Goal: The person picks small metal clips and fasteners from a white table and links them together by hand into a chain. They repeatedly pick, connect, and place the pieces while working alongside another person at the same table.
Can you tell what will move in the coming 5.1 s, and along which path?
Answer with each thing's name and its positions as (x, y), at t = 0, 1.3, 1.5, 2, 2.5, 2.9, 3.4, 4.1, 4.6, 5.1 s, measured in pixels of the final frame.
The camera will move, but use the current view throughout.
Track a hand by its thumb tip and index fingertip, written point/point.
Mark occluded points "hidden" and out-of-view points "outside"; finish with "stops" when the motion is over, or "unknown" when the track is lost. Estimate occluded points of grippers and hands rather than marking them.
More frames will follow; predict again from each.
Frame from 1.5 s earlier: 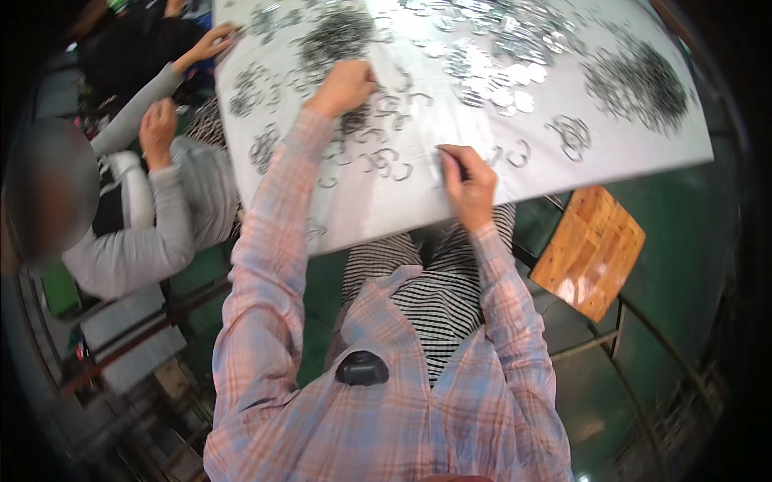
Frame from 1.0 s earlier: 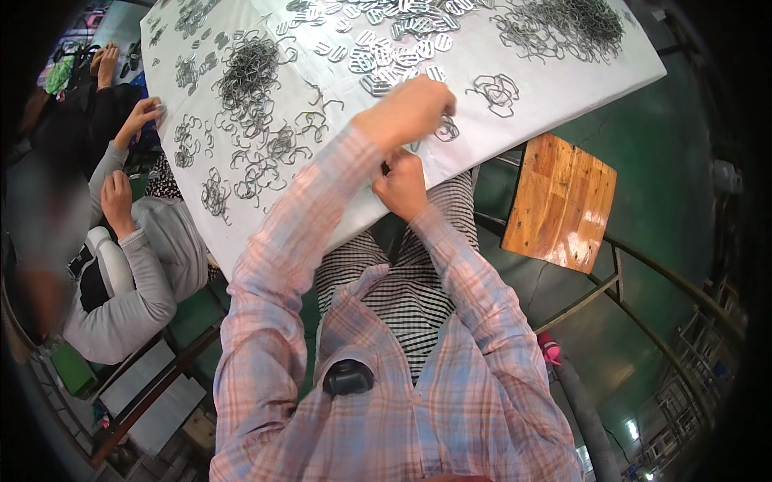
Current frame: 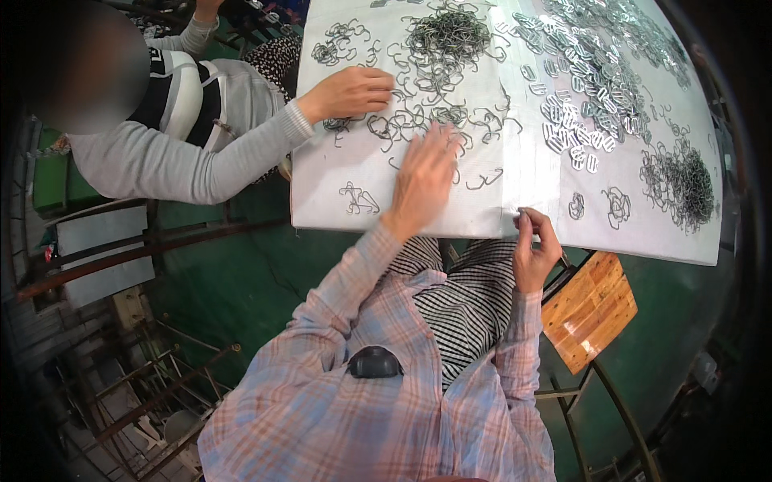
stack of metal buckles and wire clips: (520, 213) (523, 191) (522, 193) (523, 189) (522, 195) (519, 193) (527, 192) stops
left hand: (457, 169)/(460, 138) (423, 79)/(438, 75) (416, 114)/(435, 116) (447, 87)/(446, 82) (574, 179)/(576, 176) (445, 165)/(425, 128) (399, 160)/(391, 134) (467, 206)/(465, 162) (477, 204)/(479, 166) (475, 203)/(480, 167)
right hand: (525, 217)/(524, 212) (523, 193)/(522, 191) (523, 193)/(523, 191) (521, 193)/(522, 190) (517, 194)/(519, 191) (521, 196)/(519, 194) (529, 193)/(527, 192) (528, 187)/(526, 187) (527, 192)/(530, 196) (524, 189)/(526, 190)

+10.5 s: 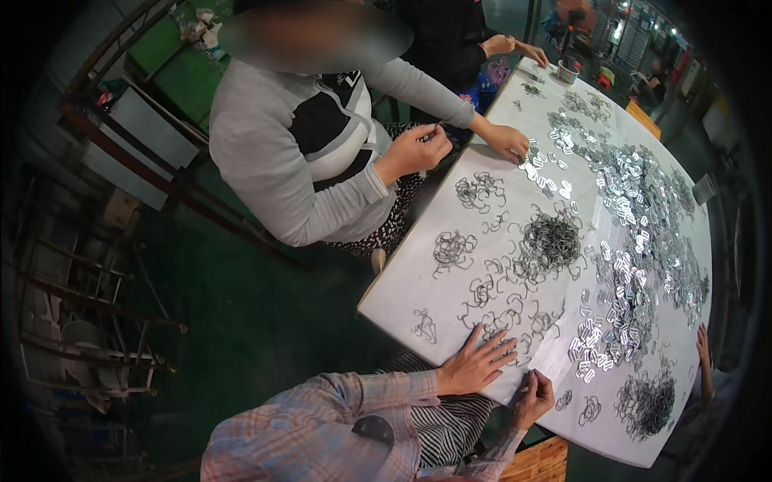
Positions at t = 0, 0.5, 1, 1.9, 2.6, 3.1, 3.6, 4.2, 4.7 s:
stack of metal buckles and wire clips: (532, 374) (532, 374) (532, 374) (504, 396) (537, 413) (528, 401) (527, 409) (482, 432) (511, 406)
flat slotted silver buckle: hidden hidden hidden (558, 335) (529, 386) hidden hidden hidden hidden
right hand: (533, 376)/(532, 375) (534, 375)/(533, 375) (533, 376)/(532, 375) (503, 398)/(507, 397) (534, 414)/(536, 414) (530, 403)/(532, 404) (529, 414)/(533, 418) (479, 436)/(483, 438) (505, 413)/(507, 417)

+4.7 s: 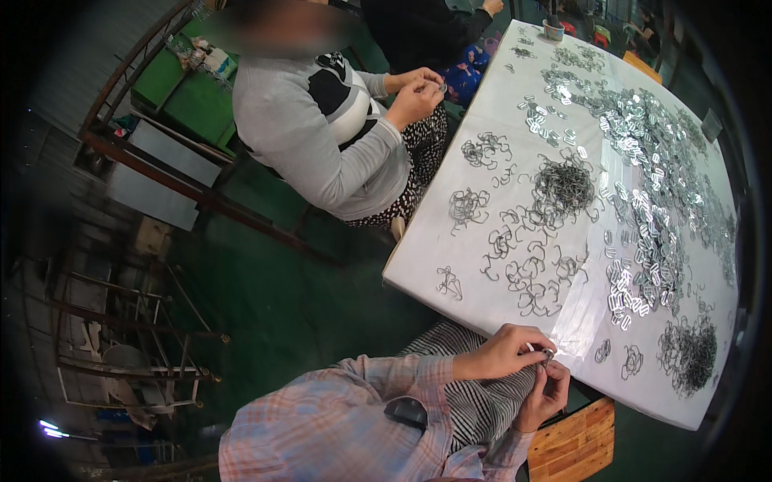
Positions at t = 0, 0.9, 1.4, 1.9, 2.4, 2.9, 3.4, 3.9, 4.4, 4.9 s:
stack of metal buckles and wire clips: (545, 358) (512, 361) (506, 365) (522, 372) (536, 379) (528, 385) (537, 369) (516, 370) (511, 369) (523, 366)
flat slotted silver buckle: hidden hidden hidden hidden hidden (603, 299) (540, 362) hidden hidden hidden
curved wire clip: hidden hidden hidden hidden hidden hidden hidden hidden (546, 336) (530, 373)
left hand: (541, 357)/(550, 347) (504, 356)/(514, 352) (495, 364)/(507, 361) (514, 374)/(525, 359) (526, 370)/(541, 362) (603, 305)/(606, 296) (534, 366)/(544, 360) (505, 369)/(516, 365) (505, 370)/(514, 365) (515, 368)/(519, 358)
right hand: (540, 368)/(543, 372) (519, 361)/(527, 355) (536, 268)/(538, 266) (543, 383)/(545, 381) (535, 391)/(540, 393) (527, 392)/(531, 393) (536, 378)/(540, 378) (547, 342)/(552, 336) (548, 341)/(550, 338) (528, 377)/(530, 375)

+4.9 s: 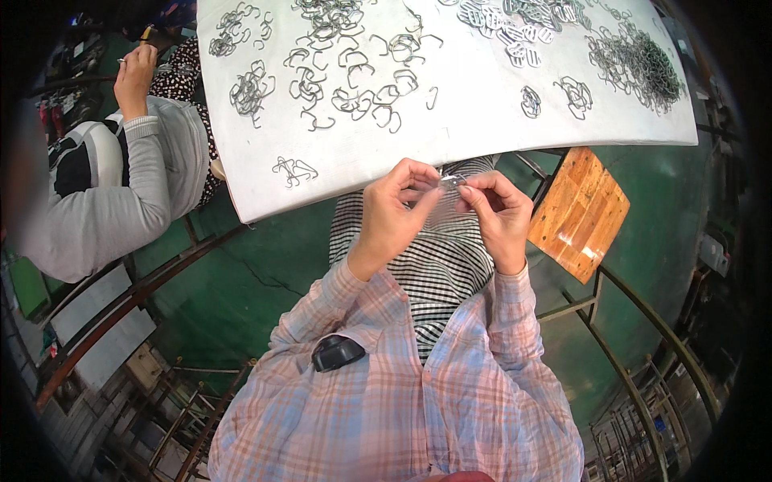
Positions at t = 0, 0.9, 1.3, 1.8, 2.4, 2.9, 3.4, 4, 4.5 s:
stack of metal buckles and wire clips: (446, 182) (462, 194) (448, 170) (432, 189) (425, 199) (430, 197) (443, 183) (465, 189) (458, 187)
flat slotted silver buckle: hidden (472, 30) (446, 165) hidden hidden hidden hidden hidden hidden
flat slotted silver buckle: hidden hidden hidden hidden hidden hidden hidden (481, 31) (446, 136)
curved wire clip: hidden hidden hidden hidden (372, 109) (434, 125) (451, 181) hidden hidden
left hand: (439, 191)/(434, 177) (472, 40)/(466, 25) (443, 180)/(453, 152) (423, 197)/(428, 186) (417, 206)/(424, 196) (421, 204)/(428, 191) (433, 200)/(431, 169) (480, 36)/(469, 29) (442, 145)/(438, 132)
right hand: (462, 189)/(463, 185) (468, 202)/(474, 200) (458, 187)/(463, 186) (463, 172)/(457, 159) (387, 108)/(380, 102) (442, 136)/(436, 124) (451, 189)/(453, 185) (466, 209)/(470, 204) (467, 195)/(471, 193)

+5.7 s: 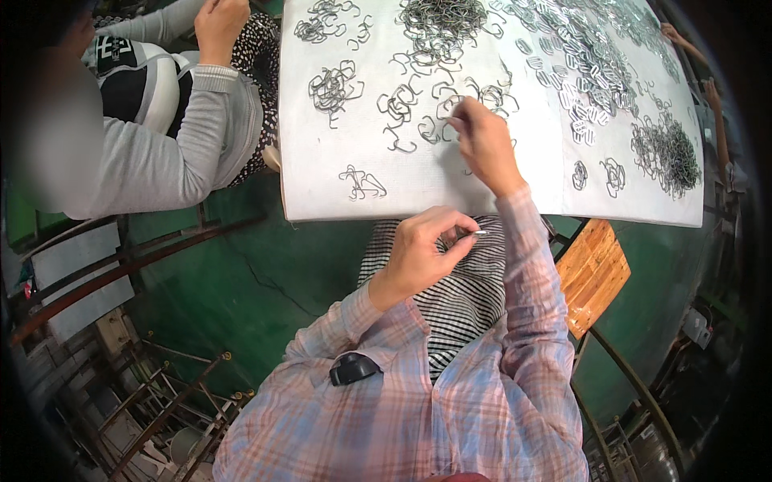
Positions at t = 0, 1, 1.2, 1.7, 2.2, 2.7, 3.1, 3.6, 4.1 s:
stack of metal buckles and wire clips: (475, 233) (506, 232) (508, 234) (509, 227) (494, 228) (490, 244) (493, 244) (497, 250) (503, 234)
flat slotted silver buckle: hidden hidden (557, 91) (506, 201) hidden hidden hidden hidden hidden
curved wire clip: hidden hidden hidden hidden hidden hidden hidden (508, 145) (528, 243)
left hand: (470, 238)/(470, 228) (506, 159)/(514, 155) (559, 97)/(553, 86) (501, 208)/(506, 195) (481, 234)/(492, 221) (480, 251)/(492, 239) (481, 250)/(494, 238) (488, 257)/(501, 245) (493, 240)/(494, 225)
right hand: (453, 119)/(458, 118) (506, 245)/(515, 247) (504, 248)/(513, 250) (506, 236)/(514, 236) (500, 233)/(505, 224) (453, 131)/(455, 126) (535, 161)/(537, 157) (507, 149)/(515, 145) (530, 242)/(530, 238)

